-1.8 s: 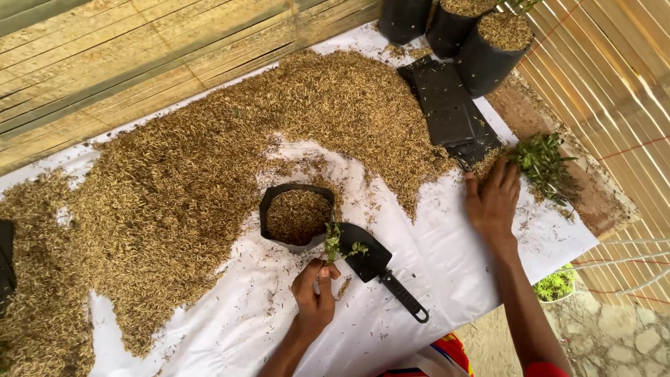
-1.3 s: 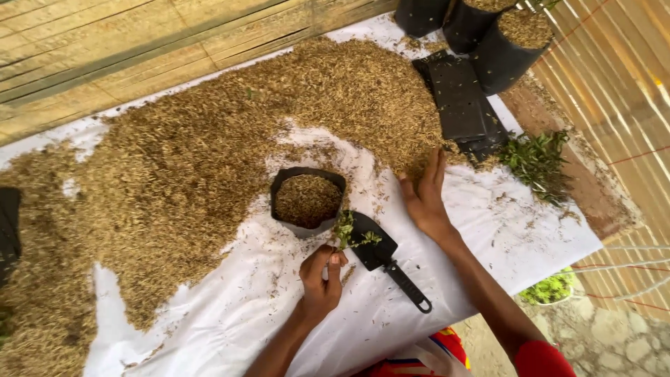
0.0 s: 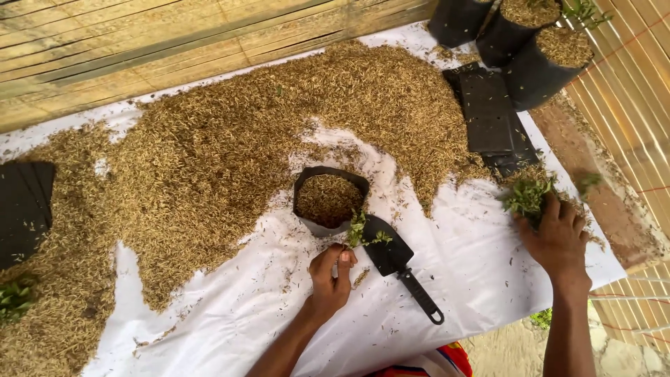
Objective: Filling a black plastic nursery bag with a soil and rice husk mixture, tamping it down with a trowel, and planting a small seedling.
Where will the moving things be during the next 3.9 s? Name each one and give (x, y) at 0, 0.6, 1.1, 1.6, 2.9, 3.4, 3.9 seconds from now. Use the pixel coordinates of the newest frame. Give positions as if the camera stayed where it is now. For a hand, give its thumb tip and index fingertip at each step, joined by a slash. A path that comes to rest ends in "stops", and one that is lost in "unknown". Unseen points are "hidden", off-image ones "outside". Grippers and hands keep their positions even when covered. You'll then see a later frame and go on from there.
small green seedling: (358, 231) (358, 232) (354, 235) (372, 197) (335, 178) stops
bunch of leafy seedlings: (531, 199) (528, 222) stops
small leafy sprig: (588, 182) (585, 183) (572, 198) (562, 214) stops
left hand: (349, 254)/(351, 261) (348, 257)/(350, 265) (346, 259)/(348, 266) (361, 221)/(364, 227) (336, 205)/(322, 173) (328, 205)/(324, 169) (320, 197)/(324, 184)
right hand: (515, 218)/(551, 194) (588, 196)/(590, 193) (554, 194)/(577, 178) (361, 224)/(355, 211) (333, 200)/(333, 189) (342, 188)/(328, 162) (393, 246)/(395, 220)

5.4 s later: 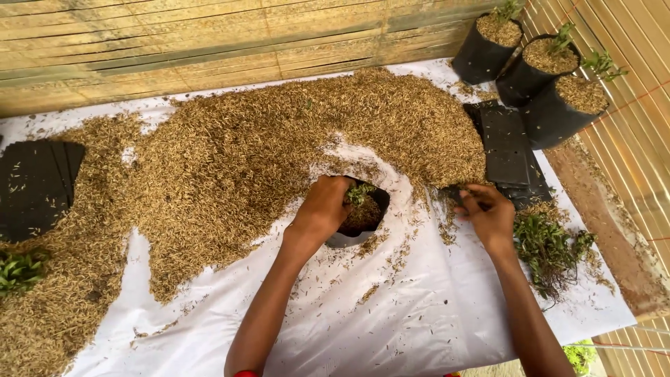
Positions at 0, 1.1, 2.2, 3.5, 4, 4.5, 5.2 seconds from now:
black hand trowel: (461, 194) (435, 189) (392, 181) (389, 173) (384, 171) (446, 124) (449, 199)
left hand: (351, 206)/(352, 187) (329, 217)/(345, 198) (338, 213)/(338, 203) (338, 211)/(338, 201) (336, 210)/(335, 201) (332, 208)/(333, 204) (339, 209)/(344, 175)
right hand: (462, 194)/(465, 187) (463, 190)/(463, 178) (395, 175)/(405, 168) (388, 164)/(399, 154) (385, 164)/(387, 159) (462, 125)/(470, 115) (474, 206)/(460, 191)

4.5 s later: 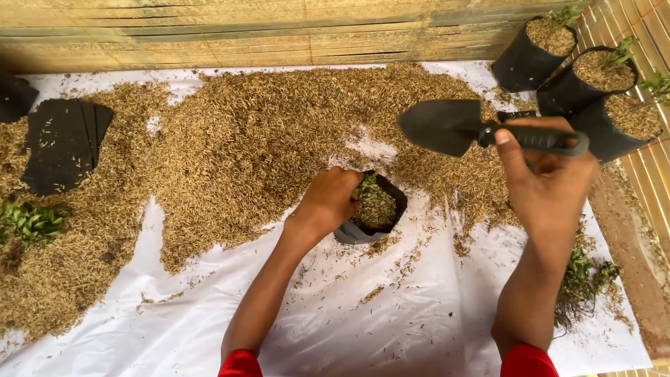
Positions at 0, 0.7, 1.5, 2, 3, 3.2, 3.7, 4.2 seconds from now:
black hand trowel: (484, 132) (470, 208) (456, 175) (444, 198) (414, 180) (407, 181) (405, 169) (415, 162)
left hand: (347, 202)/(349, 198) (355, 205)/(365, 170) (353, 212)/(372, 170) (359, 213)/(370, 176) (360, 208)/(366, 175) (356, 213)/(367, 170) (351, 211)/(367, 170) (347, 208)/(362, 172)
right hand: (500, 134)/(512, 125) (495, 220)/(483, 201) (475, 194)/(474, 172) (475, 224)/(467, 198) (418, 180)/(419, 169) (410, 178)/(413, 170) (414, 164)/(410, 164) (424, 159)/(415, 148)

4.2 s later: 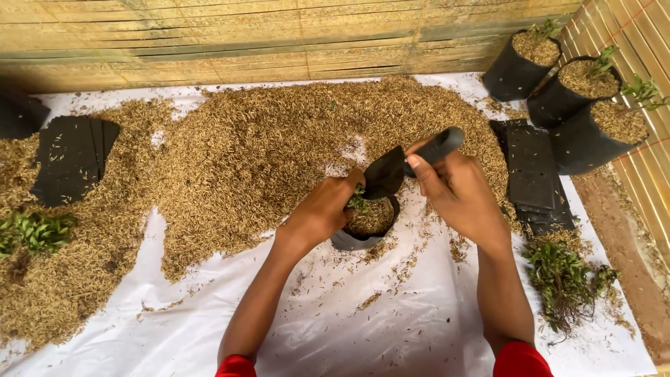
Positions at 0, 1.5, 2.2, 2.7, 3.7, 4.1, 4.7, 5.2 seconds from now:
black hand trowel: (406, 165) (410, 199) (408, 204) (405, 197) (409, 177) (403, 176) (411, 163) (396, 169)
left hand: (343, 213)/(358, 178) (339, 215)/(359, 181) (350, 214)/(365, 184) (351, 212)/(367, 181) (335, 213)/(365, 162) (335, 210)/(363, 159) (340, 206)/(361, 175) (346, 208)/(360, 181)
right hand: (415, 163)/(406, 153) (414, 201)/(413, 180) (410, 210)/(412, 191) (406, 201)/(400, 189) (409, 179)/(412, 162) (403, 181)/(401, 167) (413, 162)/(413, 147) (397, 172)/(390, 159)

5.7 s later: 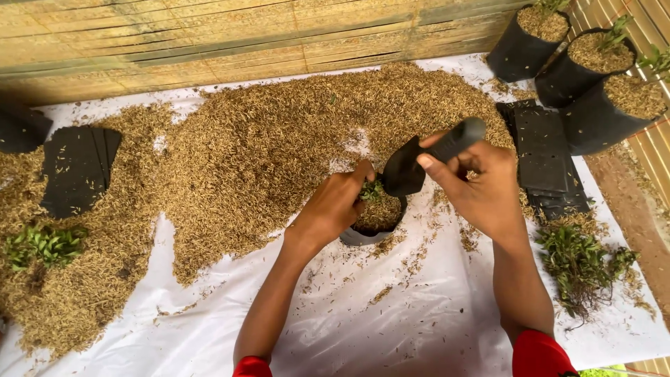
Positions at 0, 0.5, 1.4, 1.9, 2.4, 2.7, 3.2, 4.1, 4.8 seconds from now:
black hand trowel: (423, 158) (410, 181) (409, 185) (420, 186) (396, 203) (399, 201) (395, 202) (411, 183) (413, 192)
right hand: (425, 163)/(423, 142) (417, 176)/(414, 163) (411, 188)/(410, 174) (419, 188)/(419, 171) (396, 215)/(391, 200) (396, 204)/(399, 191) (391, 205)/(395, 190) (406, 183)/(412, 168) (412, 189)/(418, 170)

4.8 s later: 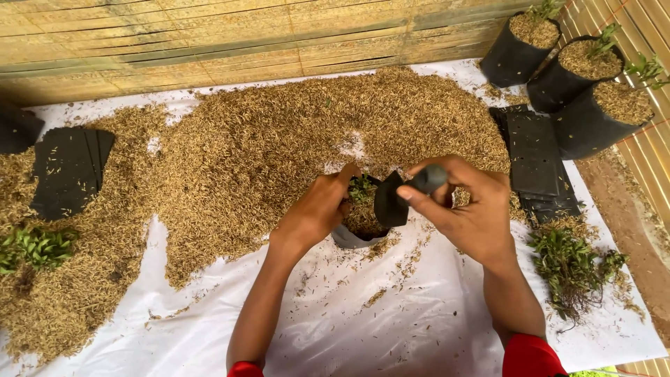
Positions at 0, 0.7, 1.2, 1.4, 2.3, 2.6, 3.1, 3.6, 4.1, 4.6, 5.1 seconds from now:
black hand trowel: (405, 193) (393, 190) (407, 182) (395, 188) (415, 174) (401, 176) (406, 177) (387, 175) (398, 174) (409, 171) (386, 177)
right hand: (405, 190)/(410, 171) (393, 195)/(394, 176) (405, 181)/(408, 164) (392, 191)/(392, 179) (414, 171)/(421, 155) (400, 174)/(401, 160) (402, 175)/(410, 159) (387, 181)/(387, 164) (395, 169)/(398, 154) (410, 165)/(416, 149) (386, 180)/(386, 157)

